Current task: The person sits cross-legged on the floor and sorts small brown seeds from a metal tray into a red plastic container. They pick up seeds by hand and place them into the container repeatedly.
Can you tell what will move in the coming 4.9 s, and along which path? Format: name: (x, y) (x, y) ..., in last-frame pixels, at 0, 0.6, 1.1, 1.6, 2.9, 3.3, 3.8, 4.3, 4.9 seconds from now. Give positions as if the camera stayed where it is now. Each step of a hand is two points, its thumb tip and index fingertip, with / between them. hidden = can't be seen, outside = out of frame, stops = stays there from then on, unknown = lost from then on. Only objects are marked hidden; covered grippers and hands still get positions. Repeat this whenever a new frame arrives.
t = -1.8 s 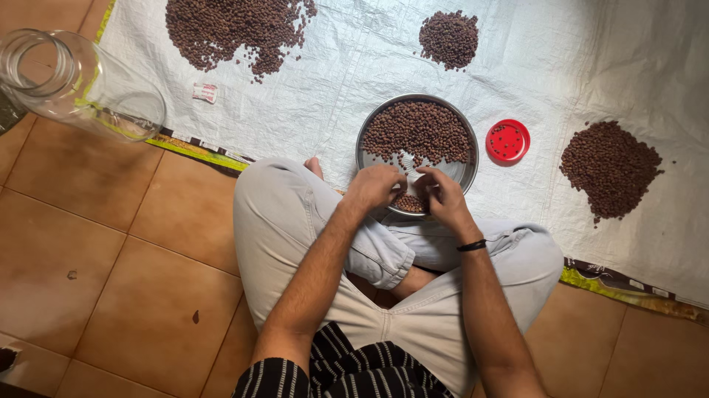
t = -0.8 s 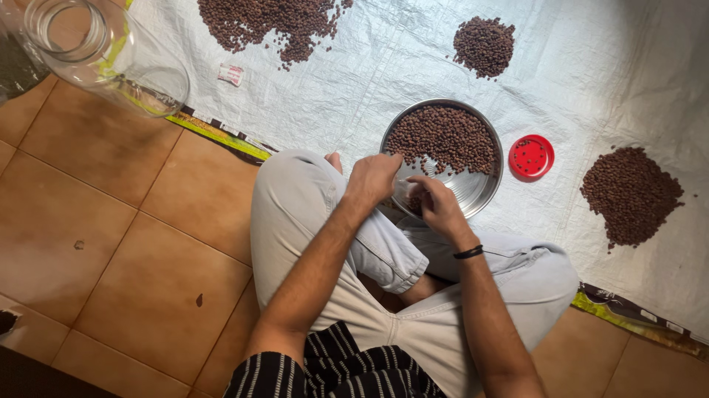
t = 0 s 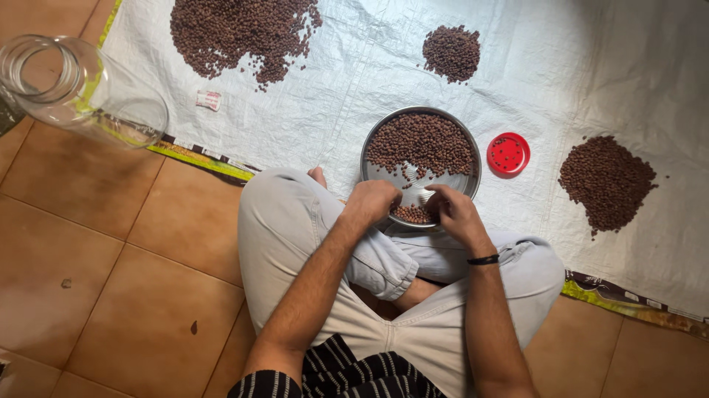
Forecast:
left hand: (388, 202)/(395, 204) (395, 168)/(392, 169) (382, 167)/(378, 164) (371, 168)/(371, 162) (379, 145)/(380, 161) (377, 170)/(381, 166) (374, 153)/(378, 160) (393, 171)/(391, 167) (391, 178)/(392, 173)
right hand: (443, 205)/(428, 187) (437, 204)/(426, 187) (424, 190)/(418, 171) (412, 178)/(399, 161) (399, 172)/(403, 167) (432, 163)/(431, 162) (424, 181)/(421, 166) (419, 179)/(419, 172) (413, 177)/(416, 170)

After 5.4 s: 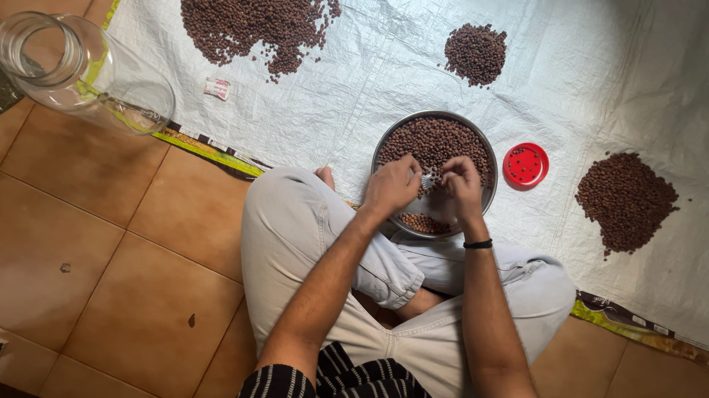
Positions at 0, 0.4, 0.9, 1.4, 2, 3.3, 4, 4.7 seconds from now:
left hand: (416, 173)/(412, 173) (405, 148)/(406, 163) (408, 176)/(412, 172) (414, 179)/(417, 193) (426, 225)/(432, 227) (412, 177)/(417, 171) (434, 155)/(439, 184) (396, 179)/(399, 173)
right hand: (448, 171)/(445, 165) (424, 179)/(421, 173) (428, 181)/(432, 179) (446, 183)/(444, 179) (469, 241)/(469, 231) (438, 179)/(439, 172) (449, 181)/(451, 178) (457, 196)/(450, 182)

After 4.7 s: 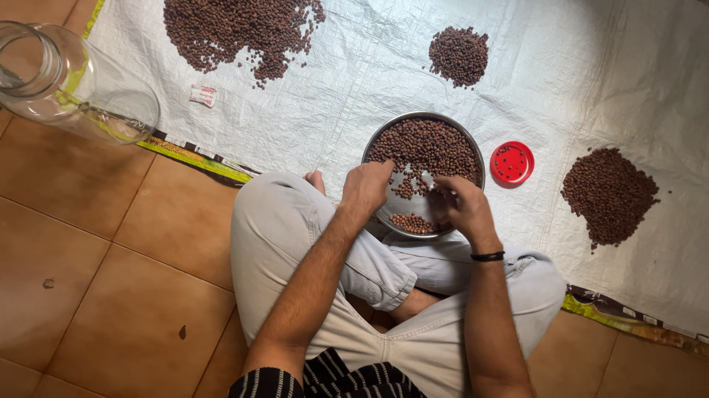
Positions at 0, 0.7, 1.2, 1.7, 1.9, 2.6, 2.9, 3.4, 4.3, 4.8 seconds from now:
left hand: (384, 178)/(386, 173) (396, 192)/(404, 189) (396, 191)/(405, 188) (402, 195)/(403, 190) (415, 177)/(414, 178) (397, 189)/(395, 181) (376, 185)/(381, 179) (390, 197)/(394, 195) (397, 190)/(393, 184) (392, 201)/(398, 195)
right hand: (445, 194)/(437, 180) (444, 198)/(443, 189) (442, 204)/(442, 195) (443, 200)/(444, 191) (449, 196)/(452, 186) (448, 204)/(441, 190) (450, 205)/(441, 189) (442, 203)/(432, 185) (441, 212)/(433, 196) (426, 212)/(414, 194)

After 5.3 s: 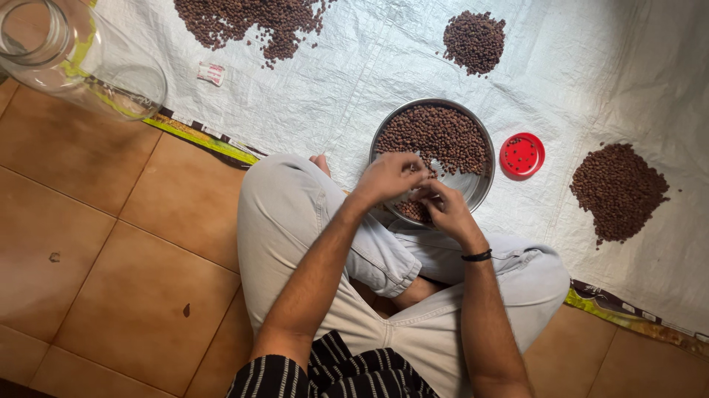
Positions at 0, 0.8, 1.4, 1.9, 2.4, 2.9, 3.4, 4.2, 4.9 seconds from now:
left hand: (425, 174)/(419, 175) (404, 144)/(407, 152) (396, 163)/(397, 158) (391, 171)/(402, 165) (388, 139)/(392, 145) (397, 154)/(393, 151) (397, 159)/(398, 155) (403, 163)/(405, 156) (408, 173)/(406, 164)
right hand: (423, 199)/(415, 185) (439, 183)/(434, 172) (454, 184)/(447, 176) (441, 185)/(436, 180) (411, 179)/(416, 175) (424, 180)/(427, 179) (413, 168)/(412, 163) (414, 167)/(421, 163) (434, 169)/(434, 162)

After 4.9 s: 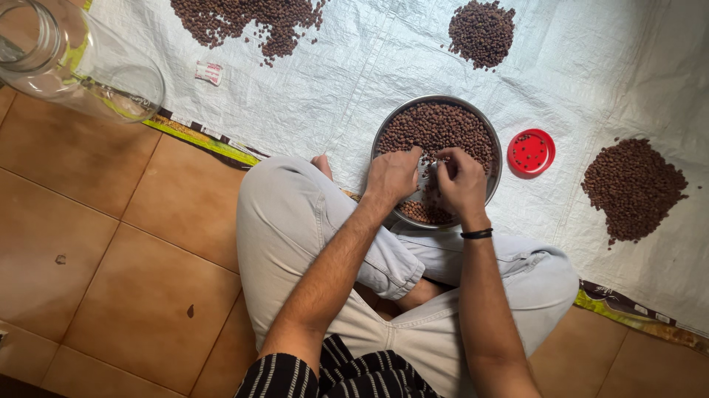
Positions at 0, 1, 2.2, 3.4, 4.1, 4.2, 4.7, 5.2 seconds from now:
small bunch of brown seeds: hidden hidden hidden hidden hidden hidden (536, 204) (526, 146)
left hand: (414, 169)/(412, 160) (422, 153)/(418, 155) (420, 165)/(422, 161) (444, 211)/(459, 233) (523, 289)/(507, 300) (532, 294)/(514, 301) (501, 266)/(504, 262) (392, 173)/(394, 169)
right hand: (442, 165)/(442, 158) (440, 170)/(439, 164) (452, 177)/(451, 168) (450, 236)/(444, 231) (492, 261)/(462, 247) (498, 260)/(469, 245) (563, 195)/(544, 180) (593, 172)/(579, 162)

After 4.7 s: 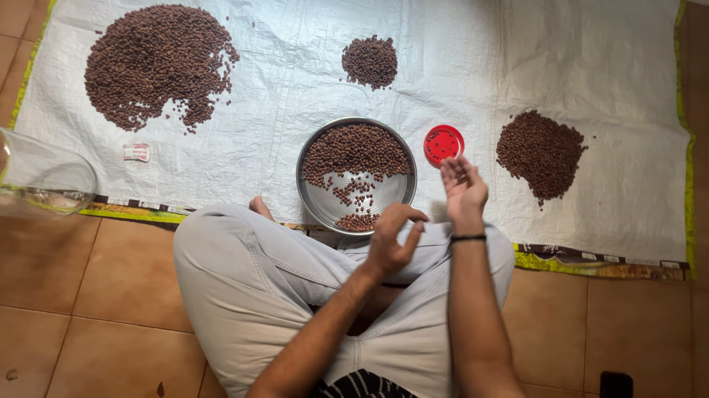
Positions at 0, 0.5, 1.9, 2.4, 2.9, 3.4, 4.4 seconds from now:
small bunch of brown seeds: (456, 179) (430, 136) stops
left hand: (421, 223)/(423, 220) (316, 176)/(318, 173) (343, 195)/(346, 184) (343, 195)/(346, 183) (347, 197)/(347, 186) (350, 194)/(353, 185) (339, 171)/(343, 176)
right hand: (477, 167)/(459, 159) (494, 143)/(485, 140) (365, 195)/(364, 188) (367, 195)/(365, 189) (361, 196)/(363, 190) (401, 176)/(397, 173) (380, 191)/(380, 186)

